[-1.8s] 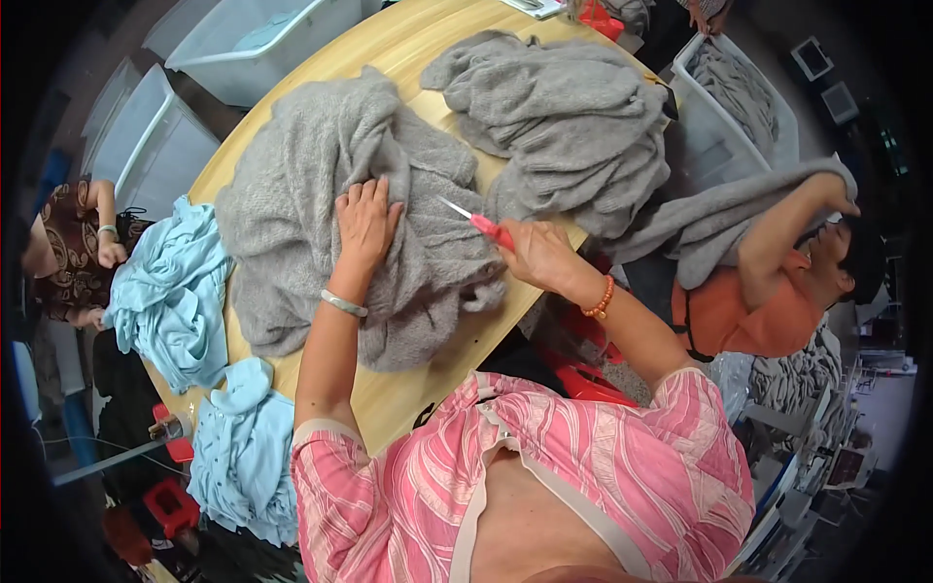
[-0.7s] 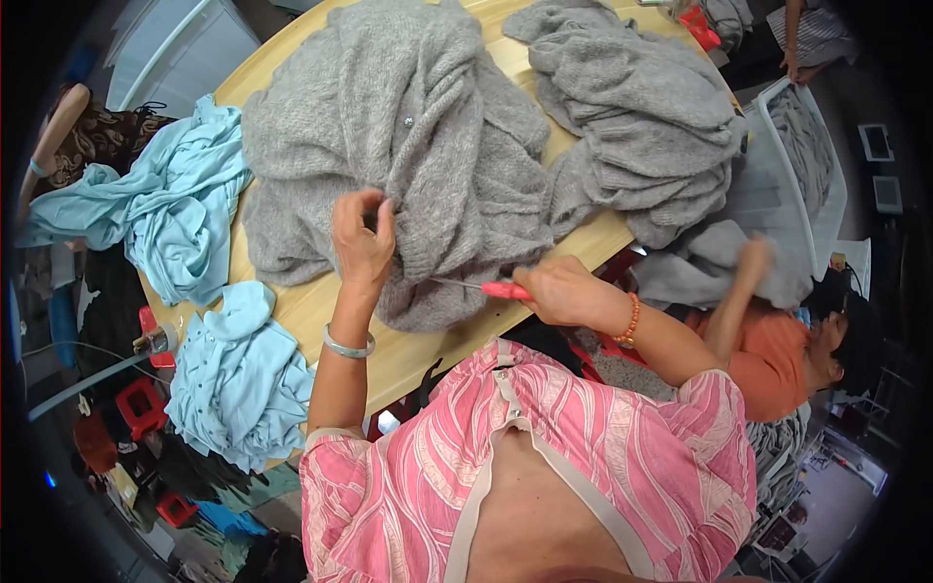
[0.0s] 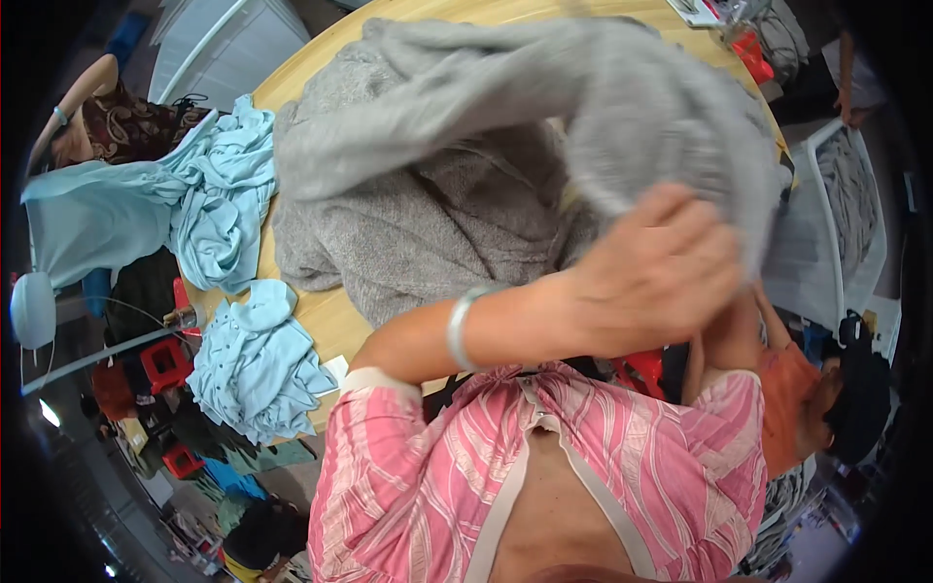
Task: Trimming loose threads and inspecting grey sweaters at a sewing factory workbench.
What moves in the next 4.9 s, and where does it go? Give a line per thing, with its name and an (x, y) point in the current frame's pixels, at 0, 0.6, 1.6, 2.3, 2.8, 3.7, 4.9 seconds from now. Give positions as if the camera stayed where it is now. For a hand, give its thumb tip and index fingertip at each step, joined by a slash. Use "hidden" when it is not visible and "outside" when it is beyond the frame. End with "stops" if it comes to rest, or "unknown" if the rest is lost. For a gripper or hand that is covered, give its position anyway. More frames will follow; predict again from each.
red-handled trimming tool: (667, 237) (766, 175) (746, 179) (502, 288) (530, 228) (576, 261) (606, 328)
grey knit sweater: (598, 109) (647, 132) stops
grey knit sweater: (415, 226) (415, 226) (415, 226) (430, 228) (426, 155) (450, 146) (457, 166)
left hand: (700, 296)/(712, 270) (545, 214)/(552, 172) (403, 309)/(388, 271) (327, 270)/(328, 253) (365, 72)/(364, 35) (501, 207)/(493, 187) (544, 268)/(563, 249)
right hand: (680, 218)/(669, 202) (751, 179)/(751, 184) (724, 196)/(726, 201) (520, 296)/(528, 292) (518, 264)/(525, 268) (587, 283)/(596, 274) (613, 352)/(622, 347)

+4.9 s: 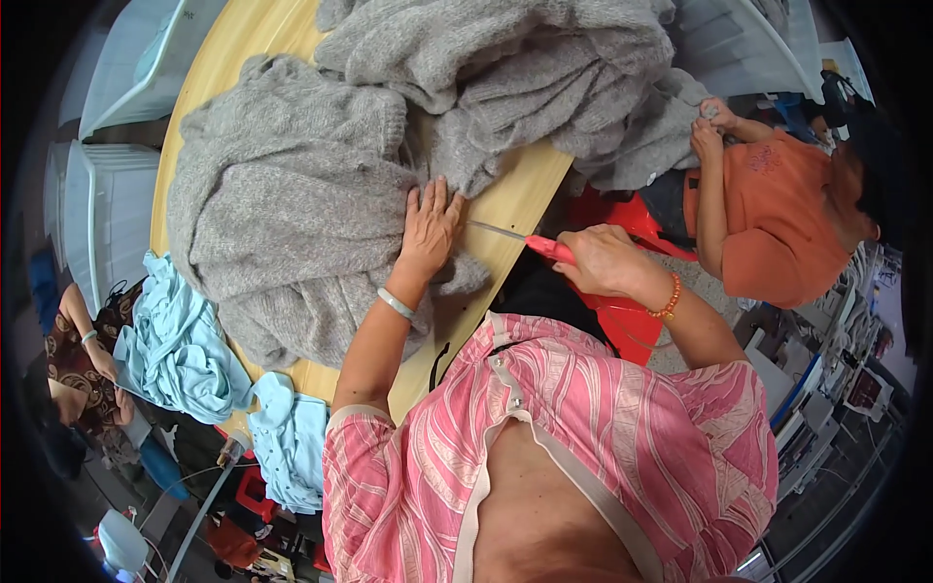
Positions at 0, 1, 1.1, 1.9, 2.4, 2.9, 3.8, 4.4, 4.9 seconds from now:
red-handled trimming tool: (541, 245) (519, 178) (541, 181) (421, 284) (355, 335) (325, 309) (284, 261) (251, 227) (309, 244)
grey knit sweater: (299, 204) (271, 180) (266, 188) (255, 273) (251, 263) (238, 254) (224, 242) (228, 236) (240, 273)
left hand: (453, 221)/(457, 190) (389, 158)/(377, 114) (352, 143)/(340, 111) (295, 350)/(285, 334) (284, 312)/(282, 310) (254, 299)/(252, 291) (223, 266)/(221, 254) (212, 237)/(211, 237) (247, 285)/(249, 280)
right hand: (565, 266)/(573, 253) (541, 195)/(545, 181) (557, 197)/(561, 184) (440, 295)/(440, 278) (382, 342)/(382, 326) (347, 321)/(344, 304) (308, 273)/(306, 254) (279, 243)/(281, 219) (331, 264)/(323, 241)

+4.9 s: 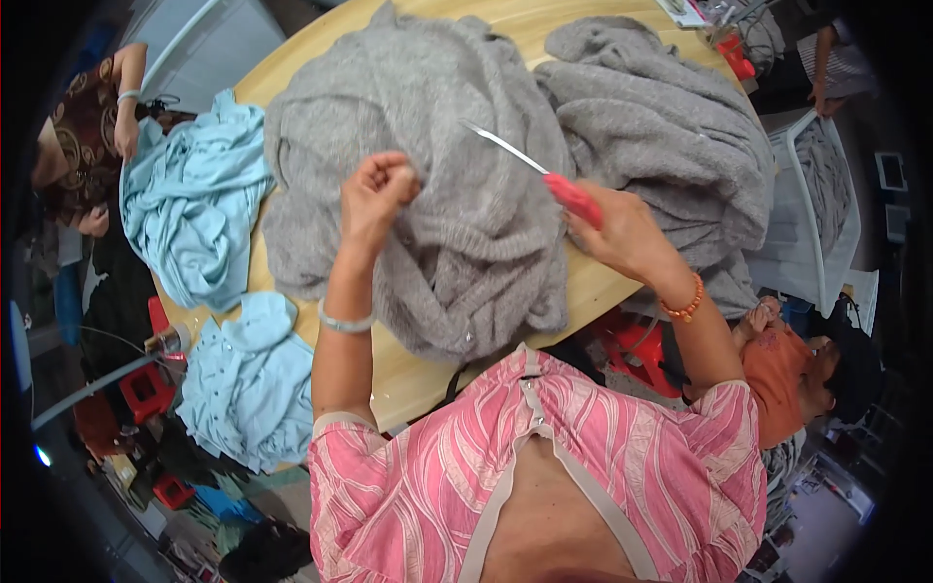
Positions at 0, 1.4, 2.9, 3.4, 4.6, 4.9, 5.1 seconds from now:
red-handled trimming tool: (561, 188) hidden (692, 314) (657, 299) (390, 61) (416, 65) outside
grey knit sweater: (415, 153) (768, 80) (694, 130) stops
grey knit sweater: hidden (690, 136) (420, 185) (501, 211) (438, 193) (442, 205) (447, 149)
left hand: (414, 170)/(415, 167) (872, 237)/(873, 222) (228, 165)/(213, 162) (588, 279)/(603, 233) (460, 249)/(443, 234) (392, 282)/(377, 253) (390, 329)/(386, 296)
right hand: (574, 216)/(573, 195) (767, 324)/(761, 307) (684, 328)/(703, 309) (655, 320)/(663, 292) (389, 102)/(413, 71) (432, 91)/(439, 84) (555, 23)/(575, 26)

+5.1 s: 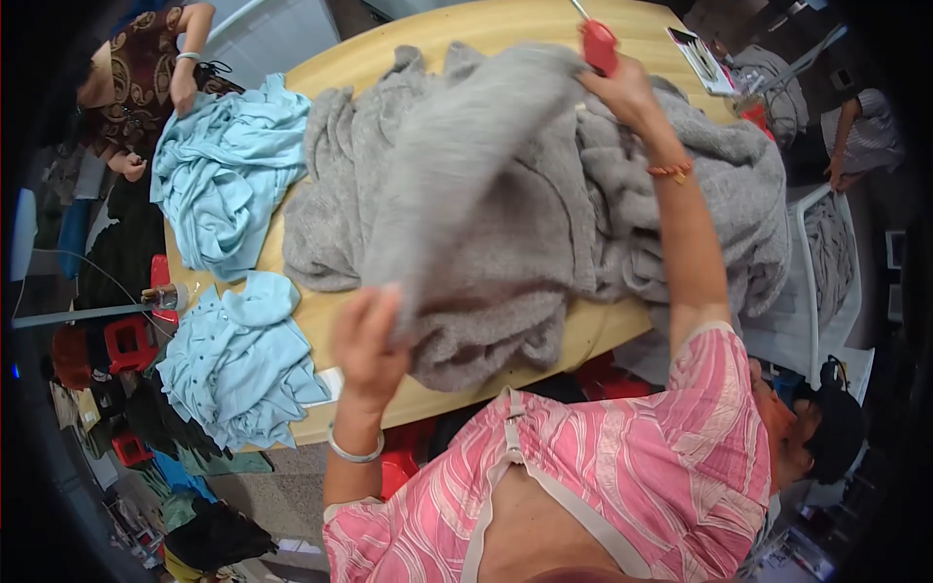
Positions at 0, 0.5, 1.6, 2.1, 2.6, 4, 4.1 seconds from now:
red-handled trimming tool: (596, 39) (677, 247) (519, 331) (544, 268) (568, 279) (553, 260) (551, 257)
grey knit sweater: (466, 175) (486, 221) (486, 221) (478, 228) (490, 229) (495, 210) (494, 209)
left hand: (388, 321)/(392, 286) (492, 316)/(484, 282) (453, 287)/(445, 248) (449, 208)/(447, 200) (481, 207)/(455, 193) (439, 198)/(450, 199) (450, 203)/(459, 204)
right hand: (578, 72)/(595, 78) (667, 264)/(674, 267) (535, 350)/(552, 338) (557, 293)/(572, 283) (564, 302)/(576, 286) (568, 282)/(582, 269) (567, 282)/(580, 269)

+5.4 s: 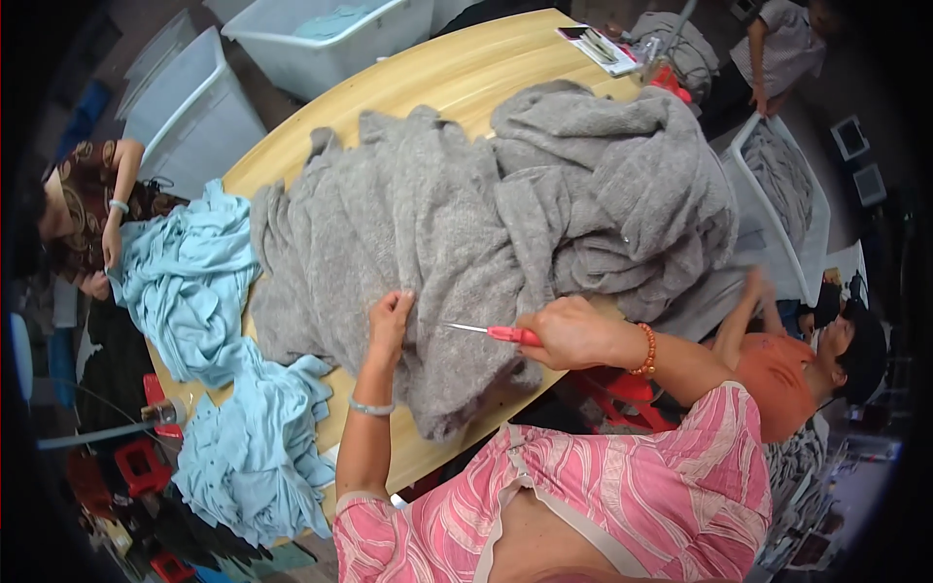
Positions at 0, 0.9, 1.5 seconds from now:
red-handled trimming tool: (503, 334) (589, 273) (562, 267)
grey knit sweater: (437, 262) (436, 240) (459, 219)
left hand: (414, 297)/(412, 299) (408, 277)/(401, 273) (483, 267)/(479, 247)
right hand: (527, 348)/(537, 335) (594, 292)/(602, 285) (557, 294)/(560, 271)

